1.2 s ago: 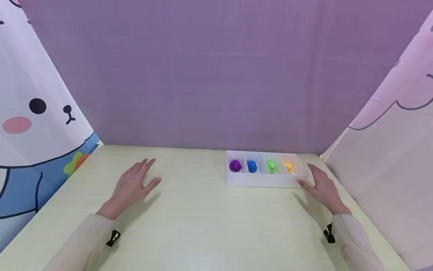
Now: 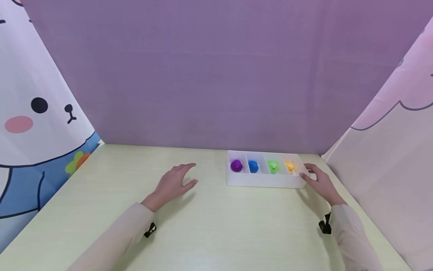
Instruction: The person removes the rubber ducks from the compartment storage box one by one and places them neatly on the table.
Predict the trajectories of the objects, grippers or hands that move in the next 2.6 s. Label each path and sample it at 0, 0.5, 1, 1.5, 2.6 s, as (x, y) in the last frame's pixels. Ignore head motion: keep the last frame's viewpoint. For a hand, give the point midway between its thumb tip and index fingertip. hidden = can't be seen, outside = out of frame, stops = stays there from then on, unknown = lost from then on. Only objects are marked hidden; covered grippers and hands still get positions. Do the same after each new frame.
left hand: (195, 173) (209, 170) (221, 167) (232, 167) (233, 169)

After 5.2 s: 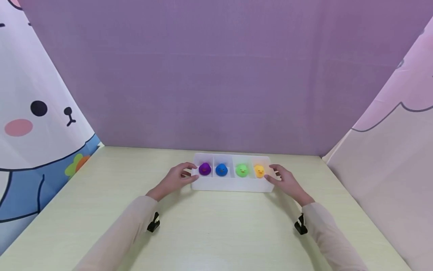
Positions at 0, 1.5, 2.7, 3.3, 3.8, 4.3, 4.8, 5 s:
white compartment storage box: (233, 173) (211, 173) stops
yellow rubber duck: (259, 171) (239, 170) stops
green rubber duck: (242, 170) (222, 169) stops
blue rubber duck: (221, 170) (201, 169) stops
left hand: (196, 173) (172, 172) (173, 167) stops
right hand: (267, 171) (245, 170) (246, 165) (243, 162) (240, 165) (238, 167) stops

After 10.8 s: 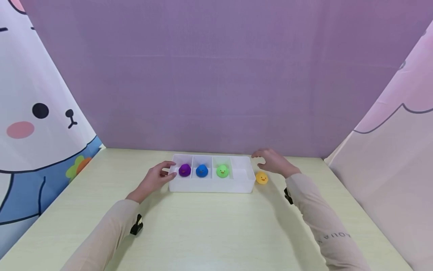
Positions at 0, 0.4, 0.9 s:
right hand: (253, 162) (244, 162) (230, 164)

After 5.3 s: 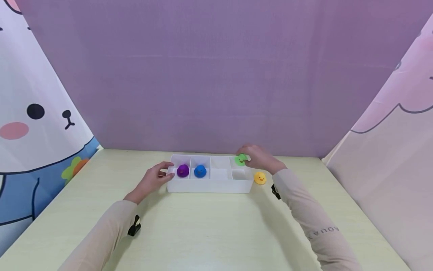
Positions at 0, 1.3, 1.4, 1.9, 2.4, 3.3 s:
green rubber duck: (242, 160) (274, 172) (275, 174) (275, 178) (274, 180) hidden
right hand: (240, 160) (273, 172) (274, 174) (275, 178) (274, 179) unknown

